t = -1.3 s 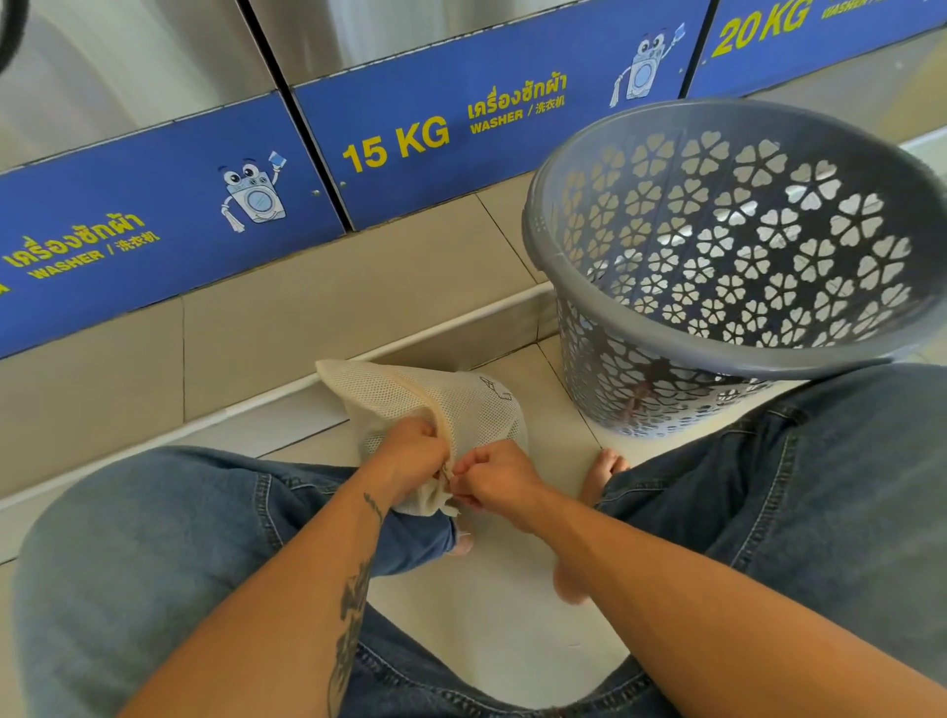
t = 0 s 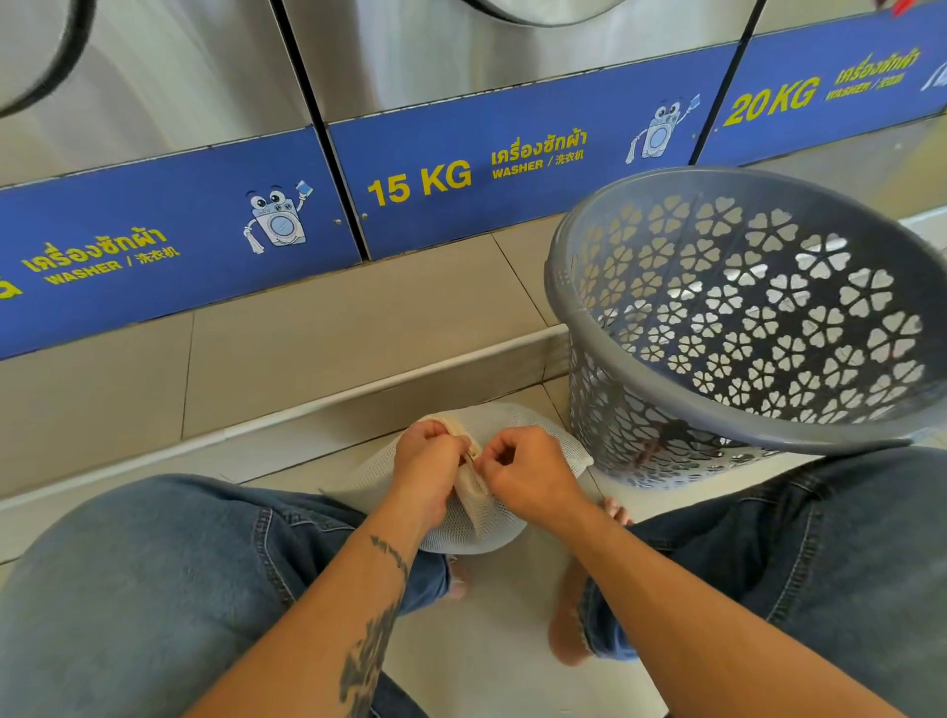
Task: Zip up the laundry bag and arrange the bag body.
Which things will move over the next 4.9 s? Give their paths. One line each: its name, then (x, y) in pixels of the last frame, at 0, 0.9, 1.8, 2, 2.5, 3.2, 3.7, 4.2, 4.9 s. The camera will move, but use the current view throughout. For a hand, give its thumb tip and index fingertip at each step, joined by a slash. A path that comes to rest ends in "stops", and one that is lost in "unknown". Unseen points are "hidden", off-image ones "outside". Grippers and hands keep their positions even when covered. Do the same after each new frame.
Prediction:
white mesh laundry bag: (462, 481) (465, 484) (465, 484) (458, 473) (457, 471) (463, 457) (450, 473) (456, 455) (336, 294)
left hand: (468, 447)/(464, 439) (461, 453)/(462, 441) (454, 449)/(457, 437) (439, 432)/(440, 421) (439, 424)/(422, 408) (454, 420)/(472, 373) (448, 478)/(389, 413) (404, 400)/(411, 389) (234, 329)/(272, 327)
right hand: (481, 463)/(482, 472) (491, 479)/(470, 463) (491, 499)/(472, 493) (489, 479)/(489, 470) (472, 474)/(472, 480) (522, 479)/(521, 486) (514, 462)/(539, 453) (492, 443)/(528, 410) (333, 209)/(355, 174)

